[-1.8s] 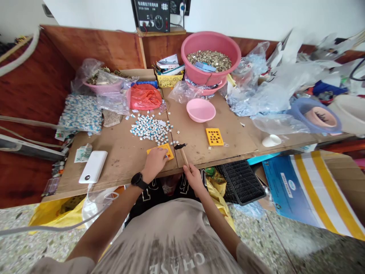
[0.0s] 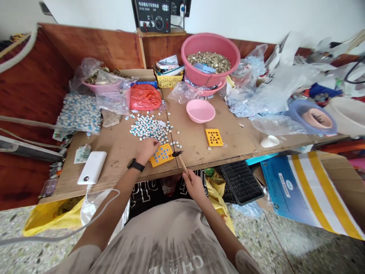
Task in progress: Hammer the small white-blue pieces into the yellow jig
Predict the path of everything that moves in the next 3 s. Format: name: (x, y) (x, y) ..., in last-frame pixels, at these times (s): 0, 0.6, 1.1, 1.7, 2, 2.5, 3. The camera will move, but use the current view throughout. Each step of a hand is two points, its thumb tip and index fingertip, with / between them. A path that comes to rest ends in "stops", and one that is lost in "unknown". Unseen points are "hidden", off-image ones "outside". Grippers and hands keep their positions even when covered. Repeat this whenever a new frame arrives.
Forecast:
small wooden-handled hammer: (182, 162) (188, 160) (189, 163) (192, 164) (192, 165) (187, 164) (179, 169)
left hand: (160, 144)/(158, 147) (148, 150)/(147, 152) (143, 157)/(144, 156) (174, 157)/(174, 158) (172, 157)/(173, 160) (172, 160)/(172, 163) (167, 167)/(161, 154)
right hand: (184, 174)/(184, 177) (190, 172)/(189, 176) (190, 176)/(190, 181) (193, 177)/(193, 182) (193, 178)/(194, 184) (189, 176)/(189, 180) (185, 180)/(184, 183)

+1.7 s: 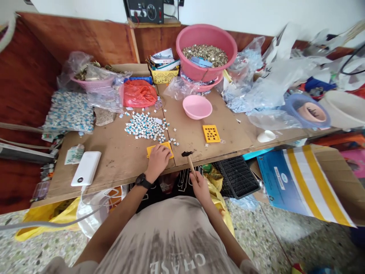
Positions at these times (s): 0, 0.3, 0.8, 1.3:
small wooden-handled hammer: (190, 161) (189, 162) (184, 161) (176, 167)
left hand: (171, 154)/(172, 155) (169, 155)/(170, 157) (169, 158)/(170, 161) (164, 165)/(158, 152)
right hand: (191, 174)/(191, 179) (190, 175)/(191, 181) (186, 174)/(186, 178) (183, 177)/(182, 180)

